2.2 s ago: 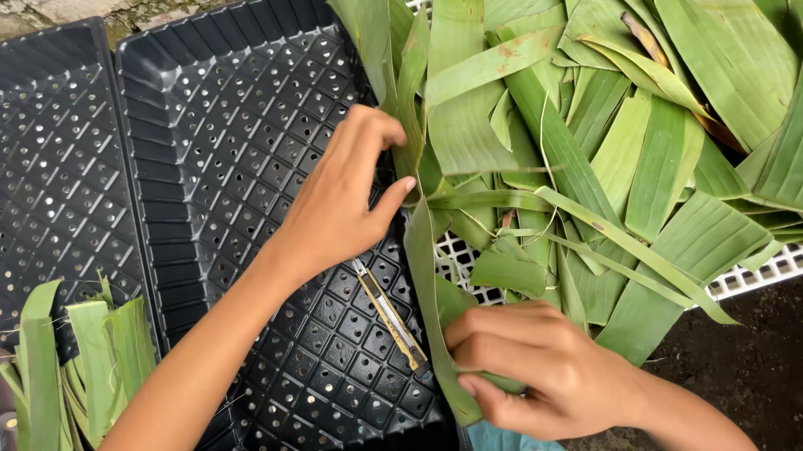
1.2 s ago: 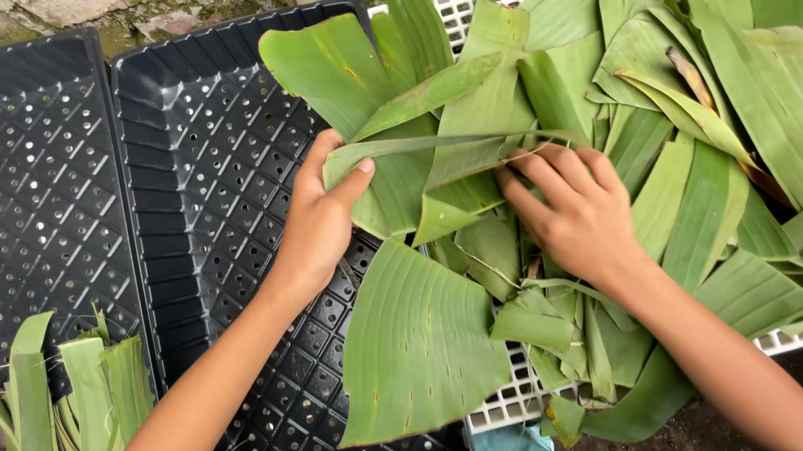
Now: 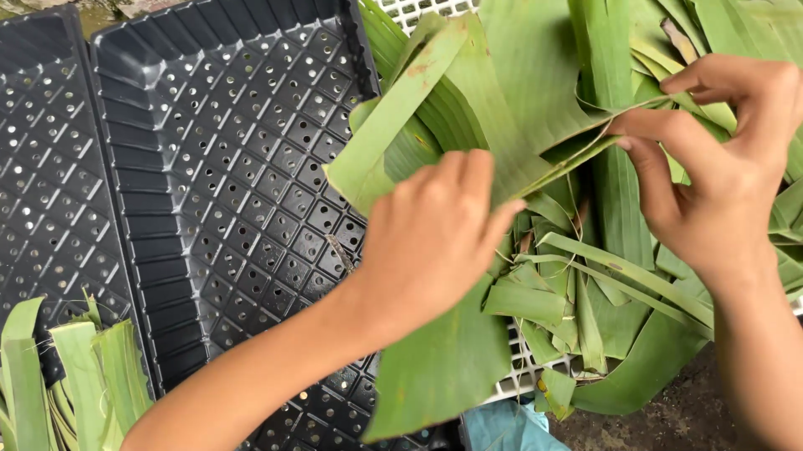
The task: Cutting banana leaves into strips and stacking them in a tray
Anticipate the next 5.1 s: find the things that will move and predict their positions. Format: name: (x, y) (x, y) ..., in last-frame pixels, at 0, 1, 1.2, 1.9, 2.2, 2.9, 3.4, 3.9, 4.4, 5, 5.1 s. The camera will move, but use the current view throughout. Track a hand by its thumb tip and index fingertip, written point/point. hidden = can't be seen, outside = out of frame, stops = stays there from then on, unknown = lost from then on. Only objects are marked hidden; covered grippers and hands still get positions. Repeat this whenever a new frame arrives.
yellow utility knife: (344, 258) (344, 258) (379, 339) (329, 375) (758, 242) (767, 243) (718, 198) (678, 165) (653, 157) (664, 153) (802, 84)
large torn banana leaf with midrib: (477, 169) (463, 229) (465, 233) (477, 223) (477, 223) (482, 157) (491, 138) (484, 133) (495, 150) (494, 130) (482, 132)
left hand: (521, 196)/(486, 178) (347, 301)/(366, 280) (332, 304)/(368, 291) (332, 394)/(338, 335) (602, 387)/(580, 360) (490, 210)/(562, 176) (497, 201)/(556, 172) (572, 196)/(514, 164) (570, 184)/(566, 117) (546, 167)/(548, 180) (523, 175)/(536, 175)
right hand: (630, 112)/(623, 118) outside/(397, 377) (388, 432)/(409, 376) (358, 336)/(374, 347) (669, 269)/(642, 261) (725, 268)/(717, 232) (651, 206)/(674, 165) (635, 166)/(660, 155) (622, 167)/(644, 167) (636, 165)/(666, 182) (770, 100)/(751, 127)

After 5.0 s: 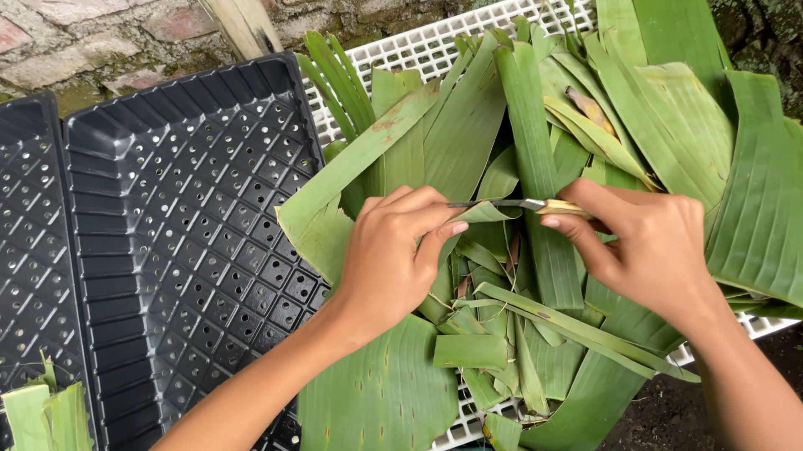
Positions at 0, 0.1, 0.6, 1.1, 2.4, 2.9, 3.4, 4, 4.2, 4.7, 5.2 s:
yellow utility knife: (558, 207) (662, 147) (539, 220) (594, 184) (707, 205) (723, 223) (724, 321) (566, 286) (538, 284) (530, 286) (605, 268)
large torn banana leaf with midrib: (420, 188) (413, 189) (410, 194) (407, 222) (434, 240) (440, 237) (445, 240) (440, 250) (438, 264) (440, 269) (426, 274)
broad banana leaf section: hidden hidden hidden (490, 213) (565, 207) (572, 215) (565, 232) (561, 238) (550, 240) (555, 238) (519, 257)
left hand: (461, 222)/(467, 232) (446, 228)/(461, 226) (454, 235)/(439, 233) (429, 282)/(416, 244) (473, 233)/(453, 209) (470, 246)/(443, 244) (453, 229)/(435, 231) (433, 259)/(435, 240) (447, 267)/(418, 206) (469, 263)/(464, 249) (454, 232)/(422, 251)
right hand: (547, 215)/(578, 229) (650, 156)/(640, 179) (494, 237)/(515, 206) (536, 205)/(545, 187) (655, 193)/(685, 197) (668, 205)/(689, 206) (704, 339)/(672, 312) (573, 292)/(584, 290) (549, 284)/(562, 291) (527, 287)/(558, 282) (596, 270)/(629, 244)

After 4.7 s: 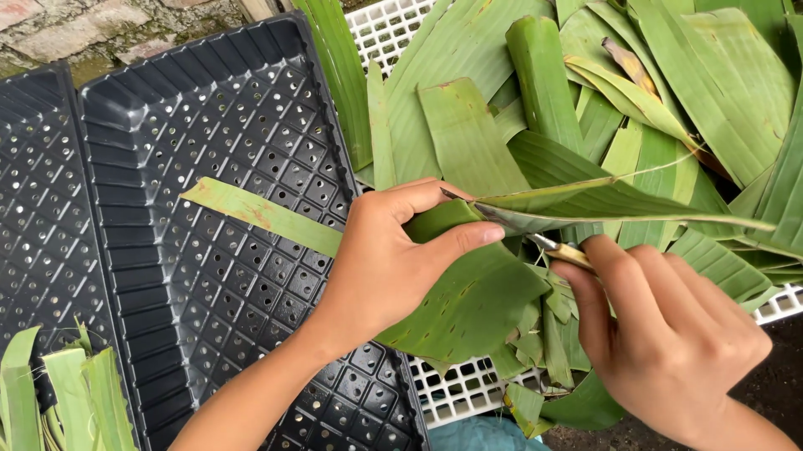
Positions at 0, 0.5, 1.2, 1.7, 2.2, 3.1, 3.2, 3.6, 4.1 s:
yellow utility knife: (565, 253) (649, 235) (762, 210) hidden hidden (489, 259) stops
large torn banana leaf with midrib: (464, 238) (449, 244) (446, 257) (430, 375) stops
broad banana leaf section: (596, 200) (552, 224) (579, 203) (608, 122) (469, 200) (233, 331) (247, 341) (294, 345) (331, 361)
left hand: (499, 228)/(493, 215) (481, 198)/(446, 218) (438, 164)/(491, 143) (467, 79)/(468, 70) (603, 227)/(586, 113) (117, 299)/(113, 241) (152, 296)/(166, 235) (175, 314)/(80, 270) (286, 292)/(294, 278)
right hand: (560, 255)/(594, 251) (636, 238)/(676, 208) (693, 206)/(695, 205) unknown

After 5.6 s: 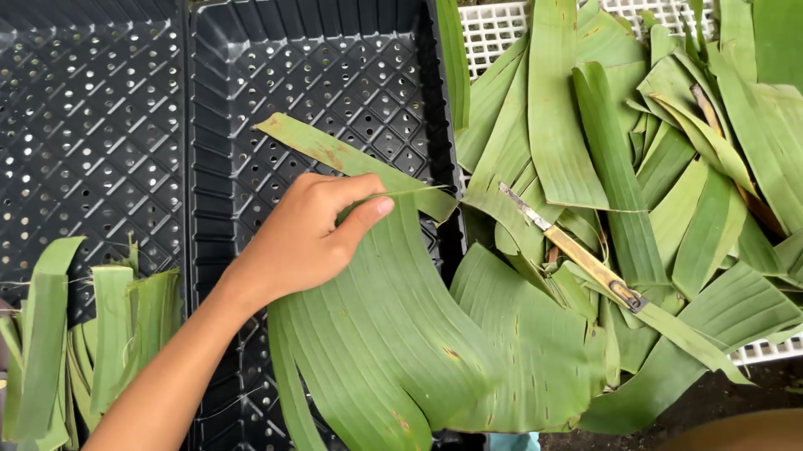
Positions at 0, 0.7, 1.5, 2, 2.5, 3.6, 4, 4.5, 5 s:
broad banana leaf section: (376, 319) (387, 327) (390, 328) (323, 327) (326, 321) (411, 311) (430, 278) (433, 306) (433, 340)
bunch of banana leaf strips: hidden hidden hidden (524, 289) (720, 305) hidden hidden hidden hidden
left hand: (390, 197)/(356, 228) (396, 223)/(380, 233) (395, 251)/(327, 265) (322, 232)/(282, 272) (330, 224)/(262, 239) (430, 221)/(386, 225) (398, 238)/(407, 187) (428, 278)/(420, 274) (430, 320)/(412, 341)
right hand: (717, 206)/(709, 212) (439, 263)/(459, 295) (435, 274)/(453, 290) (515, 219)/(545, 249) (770, 202)/(736, 186) (444, 261)/(418, 242) (479, 241)/(454, 221) (465, 265)/(461, 284) (459, 296)/(489, 322)

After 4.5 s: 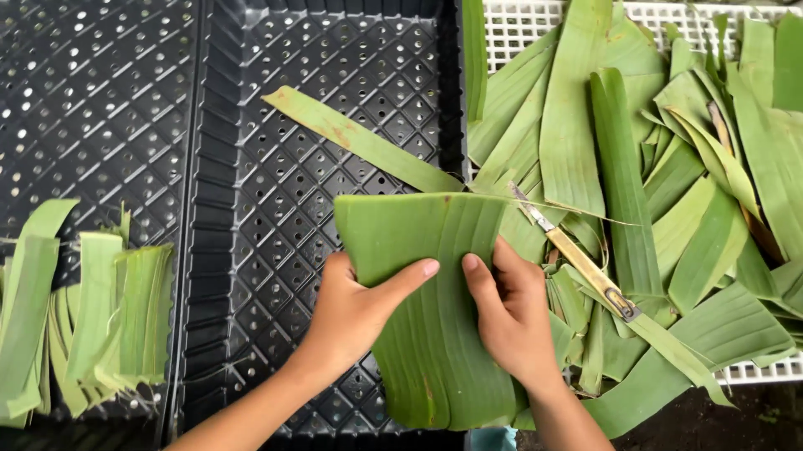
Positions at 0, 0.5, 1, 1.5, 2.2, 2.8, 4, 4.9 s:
broad banana leaf section: (433, 294) (429, 327) (367, 329) (283, 271) (429, 295) (396, 324) (394, 295) (429, 296)
bunch of banana leaf strips: hidden hidden (517, 254) (608, 282) (476, 336) (503, 302) (518, 298) (466, 326)
left hand: (432, 265)/(423, 262) (429, 307)/(408, 327) (373, 296)/(328, 342) (281, 240)/(263, 226) (434, 278)/(430, 292) (402, 280)/(401, 288) (393, 261)/(398, 239) (437, 271)/(445, 256)
right hand: (470, 256)/(463, 275) (459, 287)/(487, 316) (518, 256)/(550, 276) (612, 237)/(602, 253) (456, 272)/(466, 296) (506, 238)/(502, 245) (518, 237)/(498, 253) (458, 248)/(432, 252)

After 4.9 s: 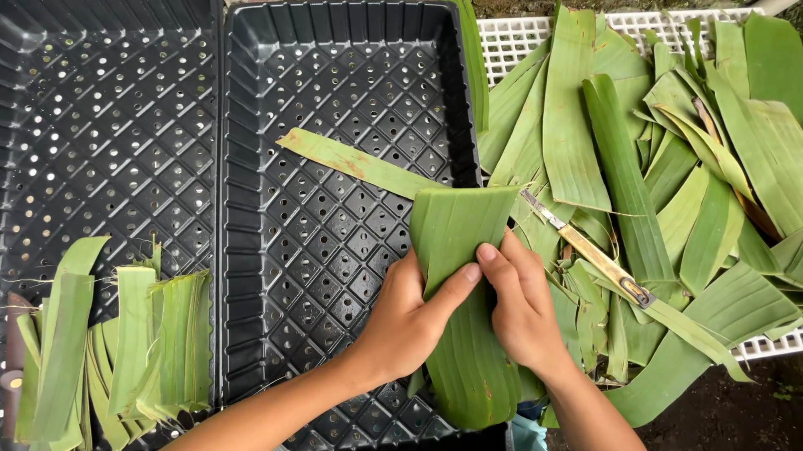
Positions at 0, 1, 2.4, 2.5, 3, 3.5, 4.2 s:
broad banana leaf section: (464, 294) (384, 234) (458, 239) (461, 239) (452, 247) (452, 248) (448, 265)
bunch of banana leaf strips: (502, 319) (552, 281) (497, 245) (497, 239) (486, 289) (487, 296) (491, 325)
left hand: (472, 269)/(475, 256) (390, 238)/(379, 262) (471, 253)/(479, 230) (480, 255)/(489, 226) (467, 244)/(467, 243) (466, 250)/(428, 277) (458, 284)/(428, 305)
right hand: (487, 247)/(461, 253) (583, 217)/(590, 238) (506, 240)/(504, 260) (512, 240)/(499, 260) (481, 242)/(479, 245) (480, 252)/(494, 267) (490, 252)/(504, 267)

